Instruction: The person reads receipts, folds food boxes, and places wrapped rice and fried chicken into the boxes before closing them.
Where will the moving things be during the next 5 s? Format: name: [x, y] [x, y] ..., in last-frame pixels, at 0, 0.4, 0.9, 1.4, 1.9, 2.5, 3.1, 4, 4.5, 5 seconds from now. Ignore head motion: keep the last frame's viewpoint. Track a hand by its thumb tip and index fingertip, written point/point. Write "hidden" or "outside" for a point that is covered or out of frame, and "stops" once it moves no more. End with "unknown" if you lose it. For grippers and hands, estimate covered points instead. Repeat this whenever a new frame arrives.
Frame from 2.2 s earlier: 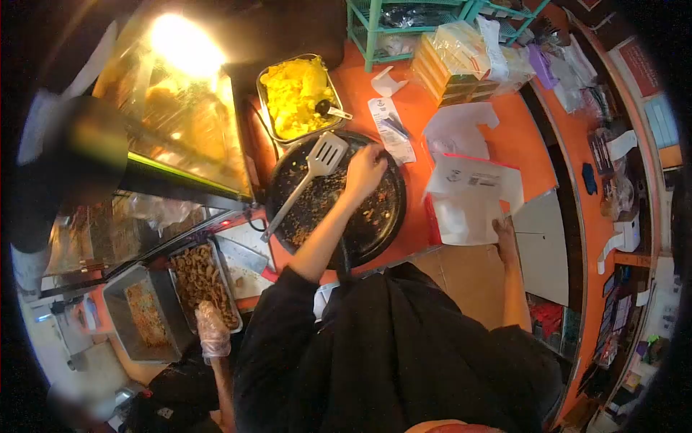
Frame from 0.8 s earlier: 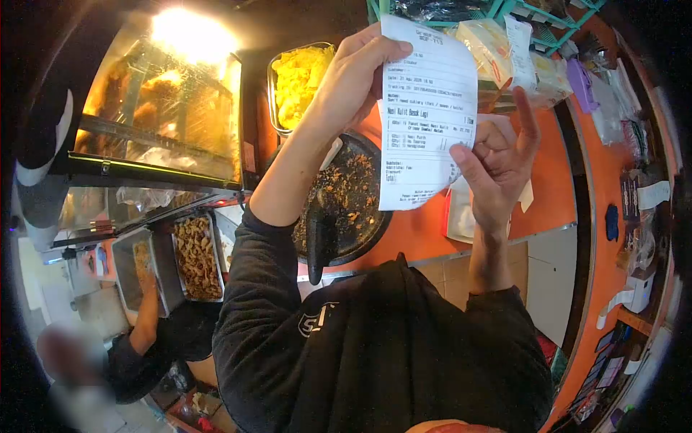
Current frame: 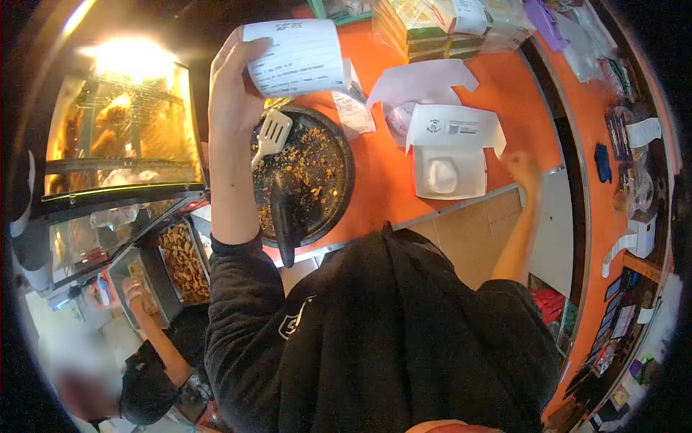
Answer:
short white order receipt: [294, 58] [323, 53] [279, 69] [212, 257] [257, 294] [240, 275] [228, 267] [200, 232] [187, 224] [187, 221]
red and white food box: [451, 160] [450, 158] [427, 165] [203, 244] [188, 248] [178, 254] [162, 254] [174, 246] stops
left hand: [260, 41]/[267, 29] [267, 26]/[276, 17] [163, 91]/[176, 81] [161, 316]/[157, 311] [211, 292]/[224, 286] [192, 280]/[199, 267] [180, 278]/[185, 265] [187, 272]/[193, 256] [183, 271]/[190, 253] [182, 271]/[187, 254]
right hand: [501, 156]/[509, 162] [473, 167]/[478, 159] [466, 166]/[467, 149] [242, 226]/[247, 218] [207, 244]/[214, 236] [203, 257]/[212, 242] [197, 295]/[200, 276] [164, 284]/[151, 250] [146, 292]/[130, 252] [141, 286]/[128, 248]

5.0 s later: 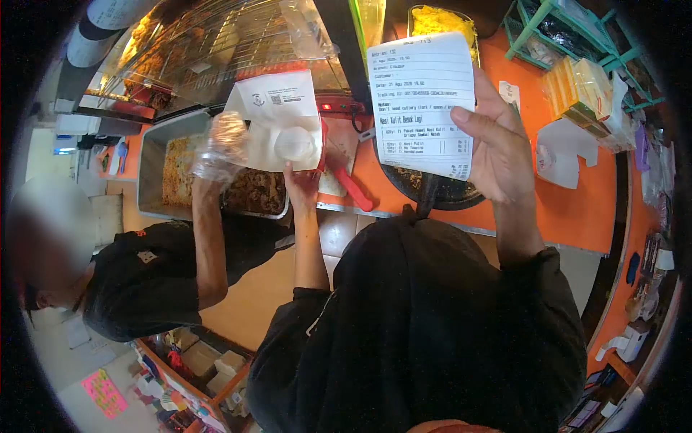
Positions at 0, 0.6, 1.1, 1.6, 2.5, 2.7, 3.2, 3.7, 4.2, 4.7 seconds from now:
short white order receipt: [422, 105] [417, 106] [402, 105] [402, 105] [413, 106] [413, 110] [419, 110] [420, 114] [425, 117] [423, 158]
red and white food box: [281, 128] [279, 123] [280, 121] [267, 120] [270, 121] [273, 123] [274, 130] [288, 131] [287, 130] [284, 114]
left hand: [286, 161]/[298, 149] [277, 160]/[291, 147] [281, 157]/[294, 145] [272, 157]/[283, 146] [273, 161]/[281, 147] [277, 166]/[284, 151] [275, 162]/[288, 147] [283, 158]/[298, 144] [289, 161]/[297, 147] [286, 170]/[294, 158]
right hand: [460, 112]/[438, 59] [444, 110]/[431, 65] [433, 107]/[420, 63] [428, 106]/[415, 64] [439, 110]/[430, 69] [435, 111]/[430, 70] [440, 110]/[437, 71] [438, 113]/[434, 77] [444, 120]/[444, 82] [443, 151]/[454, 114]

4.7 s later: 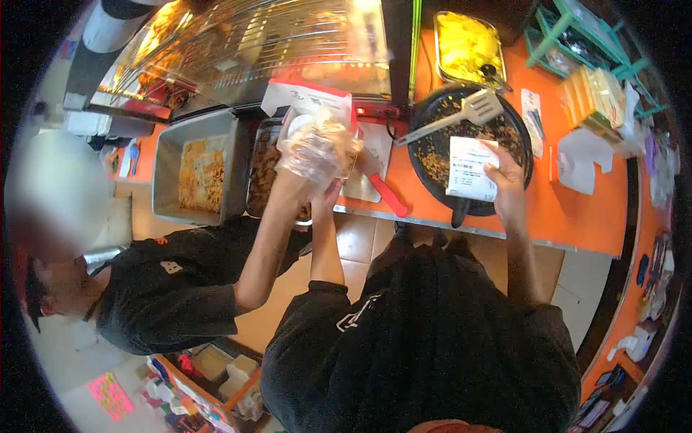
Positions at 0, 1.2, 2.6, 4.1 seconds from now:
short white order receipt: [472, 169] [600, 261] [628, 175] [599, 220]
red and white food box: [314, 117] [594, 219] [612, 193] [612, 193]
left hand: [318, 175]/[326, 163] [594, 229]/[593, 239] [634, 178]/[630, 172] [602, 218]/[601, 206]
right hand: [491, 163]/[501, 127] [609, 251]/[607, 243] [611, 106]/[608, 105] [661, 132]/[660, 129]

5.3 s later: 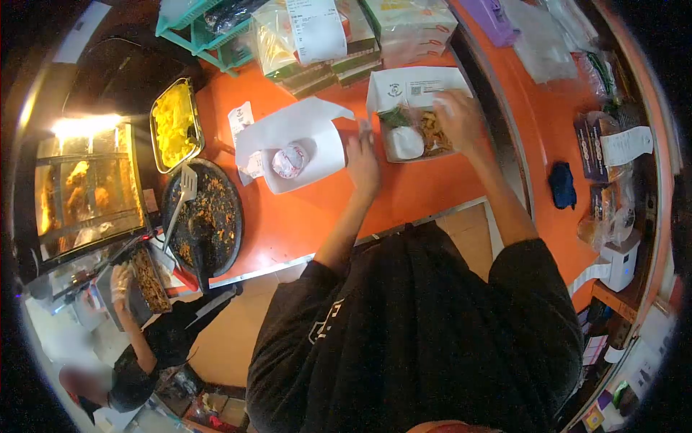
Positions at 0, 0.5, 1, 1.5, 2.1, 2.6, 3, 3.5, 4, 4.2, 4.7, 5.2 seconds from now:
short white order receipt: [364, 131] [364, 128] [364, 124] [343, 102] [343, 102] [343, 102] [343, 102] [343, 102] [343, 102] [343, 102] [388, 109] [484, 126]
red and white food box: [416, 121] [422, 123] [430, 125] [428, 135] [432, 131] [434, 127] [440, 119] [442, 117] [439, 119] [441, 118] [437, 106] [458, 98]
left hand: [376, 148]/[366, 133] [389, 112]/[372, 105] [404, 127]/[392, 104] [421, 168]/[403, 124] [421, 155]/[431, 124] [436, 154]/[439, 127] [444, 144]/[448, 119] [445, 143]/[447, 119] [442, 145]/[445, 121] [437, 144]/[438, 119] [377, 99]/[364, 82] [469, 149]/[461, 119]
right hand: [435, 108]/[440, 95] [469, 106]/[473, 103] [467, 116]/[473, 107] [460, 163]/[459, 122] [463, 152]/[453, 115] [519, 24]/[522, 22] [521, 27]/[518, 27] [494, 96]/[491, 103] [453, 137]/[453, 146] [461, 139]/[469, 141] [444, 110]/[452, 89] [475, 133]/[475, 124]

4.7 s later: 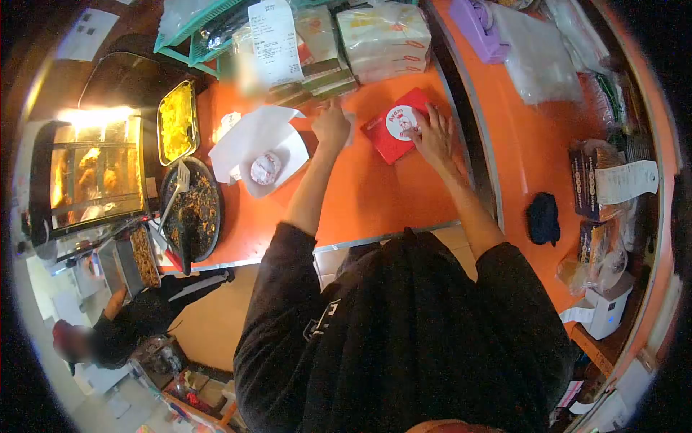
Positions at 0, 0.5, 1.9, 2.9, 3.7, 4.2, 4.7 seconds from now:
short white order receipt: [348, 128] [435, 151] [428, 162] hidden [434, 164] stops
red and white food box: [400, 126] [414, 120] [399, 122] [391, 128] stops
long white order receipt: [227, 126] [227, 126] [227, 126] [186, 141] [168, 170] [153, 198] [136, 223]
left hand: [342, 117]/[330, 100] [421, 173]/[413, 142] [371, 157]/[359, 128] [152, 195]/[132, 183] unknown
right hand: [406, 130]/[417, 109] [436, 156]/[441, 146] [406, 126]/[410, 111] [139, 163]/[136, 156] unknown

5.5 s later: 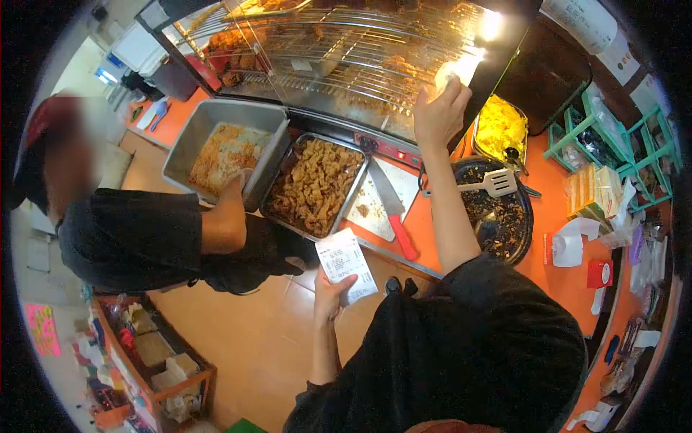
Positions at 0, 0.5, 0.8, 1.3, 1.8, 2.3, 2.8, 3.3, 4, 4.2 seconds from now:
long white order receipt: [346, 266] [340, 167] [375, 122] [404, 119] [312, 105] [359, 116] [489, 151] [493, 171] [410, 150] [401, 150]
black stone pestle: [469, 248] [469, 248] [469, 248] [469, 248] [469, 248] [469, 248] [469, 248] [487, 220] [513, 242] [534, 240]
left hand: [356, 276]/[340, 254] [370, 181]/[356, 164] [418, 133]/[405, 135] [420, 140]/[414, 126] [302, 141]/[270, 68] [352, 158]/[300, 62] [480, 199]/[471, 87] [498, 211]/[494, 121] [417, 174]/[400, 112] [405, 176]/[391, 121]
right hand: [424, 89]/[453, 77] [406, 83]/[403, 77] [448, 129]/[449, 124] [413, 77]/[403, 81] [394, 77]/[395, 81] [440, 144]/[446, 139] [514, 211]/[518, 205] [474, 240]/[494, 224] [522, 223]/[524, 219] [531, 219]/[532, 216]

